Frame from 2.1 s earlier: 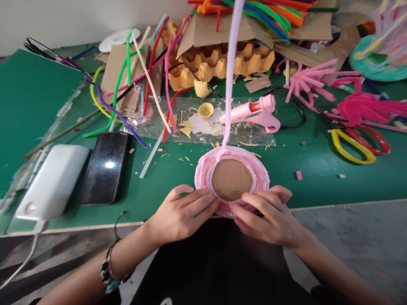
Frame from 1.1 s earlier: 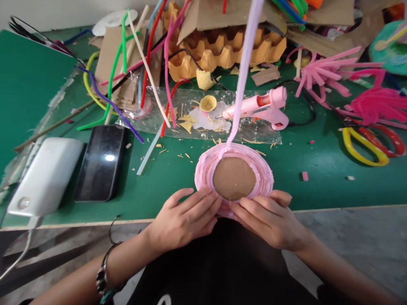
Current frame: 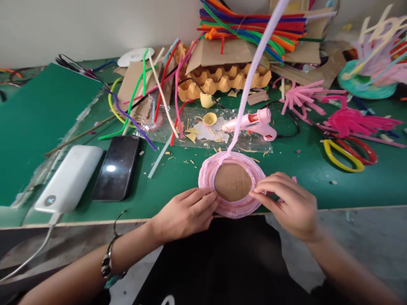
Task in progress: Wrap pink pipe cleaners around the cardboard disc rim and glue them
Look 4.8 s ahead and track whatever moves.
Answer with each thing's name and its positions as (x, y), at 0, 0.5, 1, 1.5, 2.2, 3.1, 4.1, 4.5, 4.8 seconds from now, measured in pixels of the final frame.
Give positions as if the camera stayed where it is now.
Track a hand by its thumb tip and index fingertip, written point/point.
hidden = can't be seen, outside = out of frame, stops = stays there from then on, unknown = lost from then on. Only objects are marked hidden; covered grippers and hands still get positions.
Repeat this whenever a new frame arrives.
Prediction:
long pale pink pipe cleaner: (251, 75) (251, 75) (251, 75) (251, 75) (251, 75) (313, 70) (151, 86) (154, 89) (156, 89)
pink hot glue gun: (254, 123) (254, 123) (254, 123) (254, 123) (254, 121) (303, 119) (257, 142) (258, 142) (260, 141)
left hand: (212, 210)/(219, 200) (217, 219)/(221, 206) (226, 223)/(235, 215) (230, 217)/(234, 211) (220, 159)/(216, 143) (243, 167)/(241, 143) (208, 144)/(213, 152) stops
right hand: (253, 189)/(257, 194) (302, 135)/(311, 143) (281, 140)/(283, 137) (261, 146)/(265, 128) (251, 132)/(249, 130) (280, 143)/(314, 137) (264, 152)/(258, 142) (265, 152)/(262, 142) (268, 150)/(264, 141)

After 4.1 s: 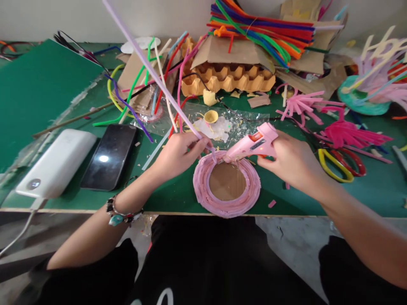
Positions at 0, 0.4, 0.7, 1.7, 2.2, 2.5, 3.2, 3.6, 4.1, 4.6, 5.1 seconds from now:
long pale pink pipe cleaner: (155, 75) (157, 78) (159, 79) (156, 80) (157, 81) (158, 83) stops
pink hot glue gun: (256, 144) (257, 144) (259, 143) (264, 143) (268, 143) (268, 144) (270, 144) (272, 145) (275, 145) (277, 145) (279, 147)
right hand: (261, 155)/(257, 144) (263, 154)/(260, 145) (265, 153)/(262, 144) (272, 152)/(269, 143) (276, 152)/(272, 142) (271, 154)/(274, 147) (279, 153)/(278, 147) (281, 154)/(285, 150) (285, 155)/(290, 152) (289, 155)/(291, 151) (291, 157)/(292, 152)

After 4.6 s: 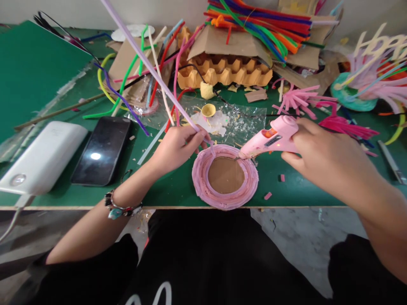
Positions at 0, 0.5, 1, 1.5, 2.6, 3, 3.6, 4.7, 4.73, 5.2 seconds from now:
long pale pink pipe cleaner: (152, 69) (151, 71) (152, 71) (152, 71) (136, 28) (178, 43) (297, 8) (261, 157) (261, 157) (257, 150)
pink hot glue gun: (274, 138) (276, 140) (279, 143) (279, 146) (287, 116) (260, 117) (262, 121) stops
left hand: (204, 133)/(211, 142) (204, 133)/(210, 143) (204, 133)/(210, 142) (203, 134)/(210, 142) (211, 133)/(213, 140) (214, 125)/(217, 139) (241, 131)/(230, 140) (206, 161)/(213, 160) (206, 162)/(213, 160) (205, 176)/(211, 161)
right hand: (286, 147)/(287, 143) (287, 150)/(288, 145) (291, 156)/(291, 148) (292, 159)/(295, 152) (278, 131)/(285, 120) (259, 126)/(257, 117) (284, 124)/(317, 69) (258, 162)/(246, 160) (258, 161)/(247, 159) (252, 152)/(242, 153)

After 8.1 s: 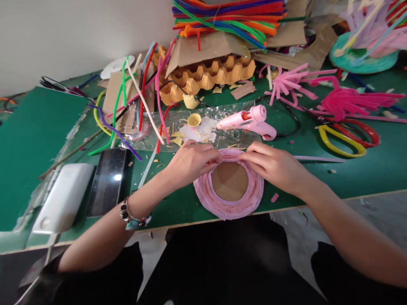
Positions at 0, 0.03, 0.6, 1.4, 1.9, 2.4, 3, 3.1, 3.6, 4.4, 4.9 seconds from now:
long pale pink pipe cleaner: (251, 157) (251, 157) (253, 160) (253, 165) (254, 168) stops
left hand: (218, 163)/(219, 162) (219, 162)/(220, 162) (218, 163)/(223, 160) (215, 163)/(223, 162) (216, 166)/(224, 163) (214, 167)/(223, 162) (215, 166)/(223, 163) (219, 165)/(223, 162) (234, 160)/(232, 157) (232, 157)/(231, 155) (232, 153)/(231, 154)
right hand: (246, 160)/(235, 161) (246, 160)/(236, 162) (249, 165)/(234, 163) (249, 173)/(235, 168) (248, 172)/(237, 171) (249, 172)/(238, 168) (252, 175)/(240, 171) (253, 175)/(241, 171) (250, 175)/(241, 171) stops

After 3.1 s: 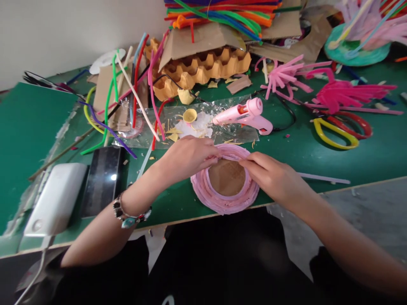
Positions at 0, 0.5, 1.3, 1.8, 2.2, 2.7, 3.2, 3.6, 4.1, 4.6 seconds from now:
cardboard disc with pink pipe cleaner rim: (226, 179) (225, 179) (226, 180) (226, 181) (228, 184) (228, 186) (226, 188) (218, 178) (208, 172) (207, 173)
long pale pink pipe cleaner: (253, 165) (252, 162) (250, 162) (251, 165) (254, 165) (258, 168) (253, 167) (252, 162) (237, 153) (211, 137)
left hand: (216, 160)/(219, 157) (231, 155)/(228, 153) (229, 152)/(228, 150) (228, 148)/(227, 149) (225, 156)/(220, 152) (223, 162)/(217, 153) (215, 167)/(205, 153) (200, 157)/(194, 150) (188, 159)/(176, 158) (187, 164)/(190, 162)
right hand: (250, 169)/(238, 166) (247, 169)/(237, 166) (247, 170)/(237, 168) (245, 170)/(238, 168) (247, 169)/(243, 162) (244, 170)/(240, 155) (239, 165)/(234, 152) (242, 167)/(240, 152) (243, 160)/(232, 156) (226, 141)/(211, 143)

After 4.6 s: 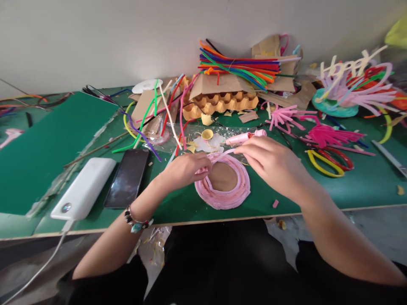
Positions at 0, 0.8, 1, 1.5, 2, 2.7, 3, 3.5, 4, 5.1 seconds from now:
long pale pink pipe cleaner: (234, 150) (236, 147) (233, 145) (229, 144) (232, 134) (205, 127) (188, 132) (180, 143) (180, 138) (184, 137)
left hand: (206, 171)/(208, 170) (204, 198)/(207, 184) (204, 197)/(208, 183) (204, 197)/(207, 184) (204, 196)/(207, 185) (201, 192)/(211, 187) (197, 191)/(212, 190) (199, 194)/(211, 191) (199, 194)/(211, 191) (215, 207)/(219, 195)
right hand: (246, 154)/(233, 155) (244, 150)/(230, 154) (243, 144)/(230, 149) (242, 142)/(231, 147) (237, 130)/(236, 138) (201, 112)/(199, 125) (177, 115)/(178, 122) (162, 125)/(162, 131) (168, 122)/(169, 127) (174, 120)/(175, 128)

